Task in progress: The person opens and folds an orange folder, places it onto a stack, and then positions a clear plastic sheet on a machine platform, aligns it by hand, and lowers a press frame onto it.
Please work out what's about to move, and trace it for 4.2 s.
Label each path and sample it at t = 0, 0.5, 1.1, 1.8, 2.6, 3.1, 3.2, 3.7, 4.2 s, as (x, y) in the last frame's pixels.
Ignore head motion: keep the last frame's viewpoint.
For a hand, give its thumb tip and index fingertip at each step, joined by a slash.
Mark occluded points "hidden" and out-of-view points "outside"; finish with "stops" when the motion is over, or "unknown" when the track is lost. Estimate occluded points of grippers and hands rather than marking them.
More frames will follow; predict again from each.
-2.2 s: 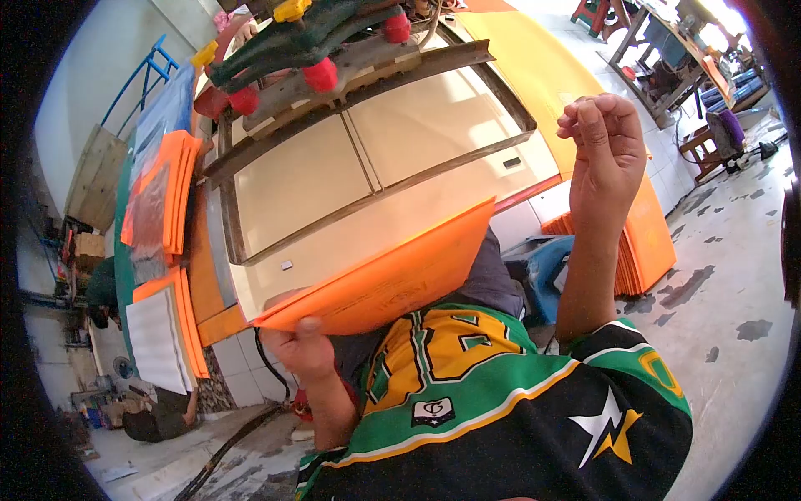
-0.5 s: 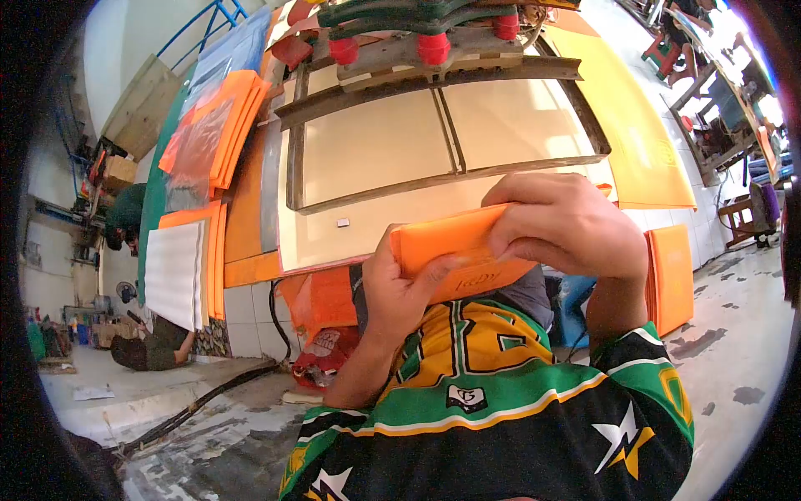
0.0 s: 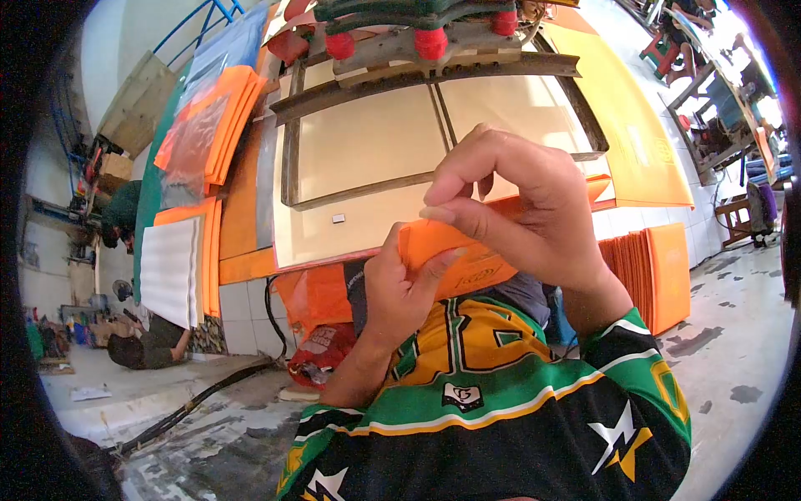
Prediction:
orange folder with gold print: (476, 261) (475, 259) (481, 260) (481, 257) (480, 262) (482, 263) (481, 261) (481, 262) (502, 261)
left hand: (452, 249)/(433, 228) (458, 253)/(439, 231) (465, 255)/(443, 233) (469, 266)/(454, 236) (463, 268)/(449, 245) (400, 290)/(390, 270) (399, 289)/(389, 271) (395, 288)/(391, 269) (409, 293)/(390, 268)
right hand: (443, 209)/(447, 196) (451, 205)/(455, 194) (454, 217)/(468, 204) (471, 221)/(483, 208) (487, 237)/(497, 223) (609, 191)/(616, 185) (612, 200)/(619, 190) (609, 210)/(617, 202) (601, 220)/(608, 218)

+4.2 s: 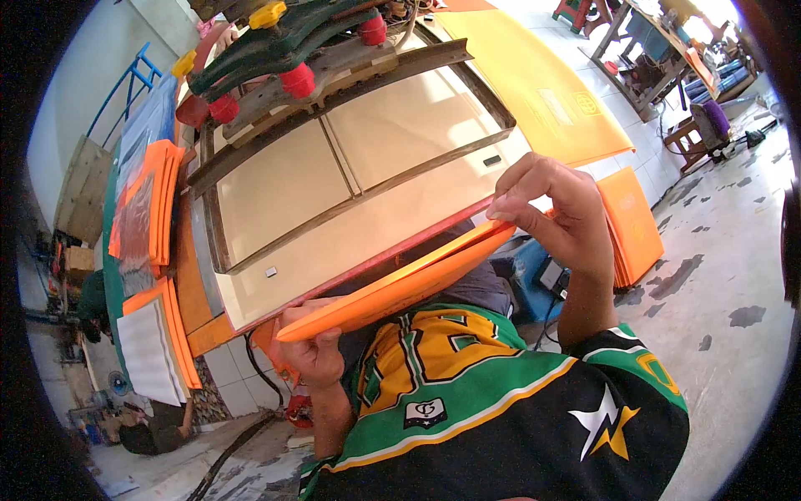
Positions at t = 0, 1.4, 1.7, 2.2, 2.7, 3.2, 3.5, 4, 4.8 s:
orange folder with gold print: (407, 283) (399, 275) (398, 277) (398, 277) (399, 277) (426, 330) (419, 328) (429, 325) (333, 238)
left hand: (332, 334)/(318, 311) (320, 318)/(318, 301) (320, 319)/(317, 302) (326, 320)/(317, 302) (326, 318)/(321, 302) (346, 369)/(358, 350) (336, 373)/(346, 353) (343, 376)/(355, 347) (250, 324)/(241, 282)
right hand: (501, 211)/(510, 206) (508, 203)/(518, 201) (505, 200)/(511, 197) (494, 207)/(494, 200) (504, 196)/(514, 195) (567, 127)/(577, 119) (567, 84)/(569, 86) (542, 94)/(547, 96) (535, 97)/(539, 87)

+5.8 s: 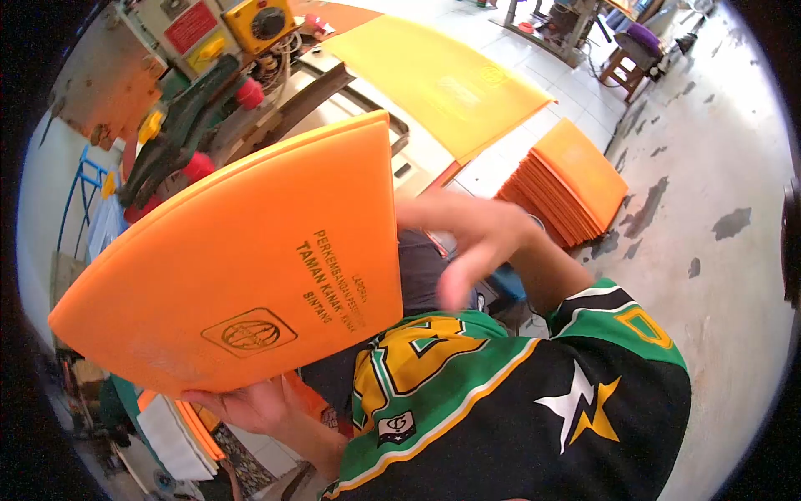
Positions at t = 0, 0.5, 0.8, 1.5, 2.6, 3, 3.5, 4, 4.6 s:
orange folder with gold print: (257, 263) (312, 136) (616, 56) (583, 155) (576, 160) (577, 159) (567, 173) stops
left hand: (187, 397)/(178, 346) (224, 408)/(203, 332) (240, 393)/(231, 357) (248, 380)/(246, 356) (260, 378)/(257, 356) (260, 374)/(259, 354) (256, 377)/(259, 359) (220, 400)/(217, 384) (210, 424)/(203, 411)
right hand: (452, 318)/(358, 237) (513, 96)/(478, 79) (650, 97)/(633, 79) (625, 177)/(621, 181) (554, 181)/(569, 160) (560, 179)/(577, 161) (561, 174)/(575, 159) (570, 115)/(576, 109) (439, 91)/(441, 86)

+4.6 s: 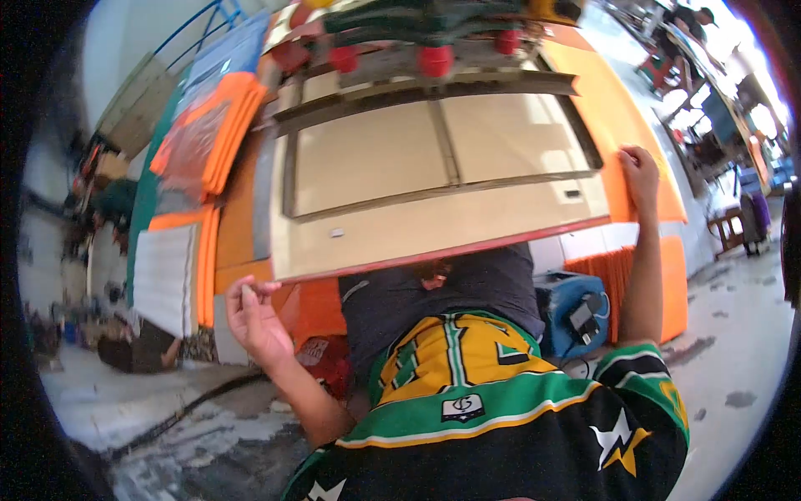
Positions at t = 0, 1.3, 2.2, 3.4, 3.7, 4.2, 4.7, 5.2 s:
clear plastic sheet: (192, 150) (185, 161) (188, 149) (191, 144) (195, 145) (68, 160) (87, 286) (105, 242)
left hand: (245, 294)/(246, 277) (217, 118)/(205, 123) (218, 116)/(209, 126) (205, 136)/(212, 123) (174, 152)/(175, 145) unknown
right hand: (622, 153)/(624, 150) (640, 137)/(646, 148) (640, 137)/(646, 145) (639, 137)/(647, 144) (639, 137)/(646, 144) (639, 136)/(646, 143) (637, 134)/(647, 143) (642, 133)/(653, 138)

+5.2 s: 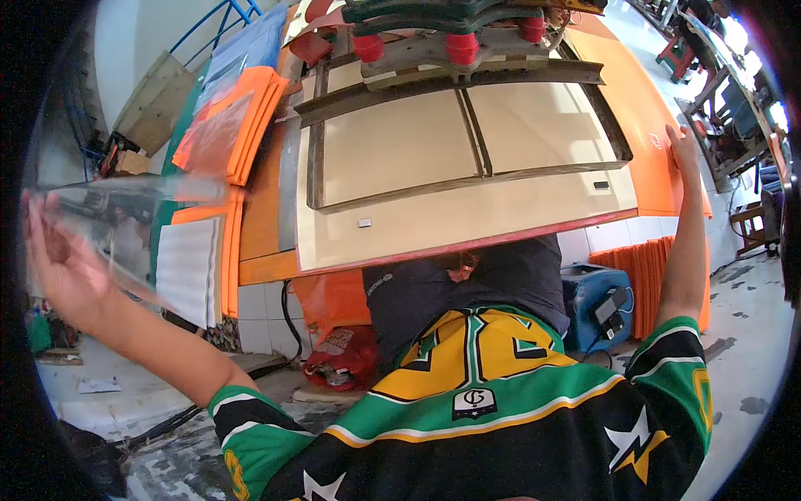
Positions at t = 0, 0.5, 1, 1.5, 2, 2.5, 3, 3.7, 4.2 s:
clear plastic sheet: (125, 238) (129, 303) (321, 374) (319, 340) (297, 382) (358, 336) (379, 284) (413, 290) (417, 271)
right hand: (668, 125)/(679, 129) (615, 140)/(616, 138) (388, 297)/(350, 271) (376, 319)/(309, 239) (340, 318)/(323, 300) (426, 271)/(419, 232) (469, 241)/(468, 228) (494, 332)/(471, 327) (487, 276)/(471, 224)

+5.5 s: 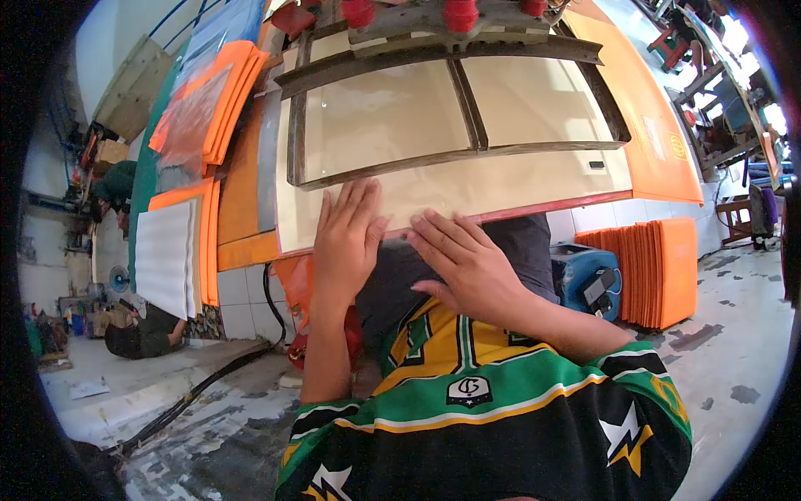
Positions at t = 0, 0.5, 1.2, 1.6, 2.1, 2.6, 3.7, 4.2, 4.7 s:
clear plastic sheet: (382, 157) (379, 140) (375, 139) (377, 136) (376, 135) (374, 136) (379, 141) stops
left hand: (383, 218)/(376, 183) (391, 236)/(383, 200) (373, 230)/(362, 195) (337, 231)/(319, 202) (331, 238)/(317, 211) (326, 234)/(311, 204) (321, 234)/(305, 203) stops
right hand: (420, 287)/(416, 238) (412, 243)/(407, 193) (427, 237)/(435, 187) (430, 233)/(439, 186) (435, 230)/(437, 189) (426, 233)/(429, 190) (422, 235)/(424, 196) (428, 231)/(427, 191) (448, 225)/(444, 183)

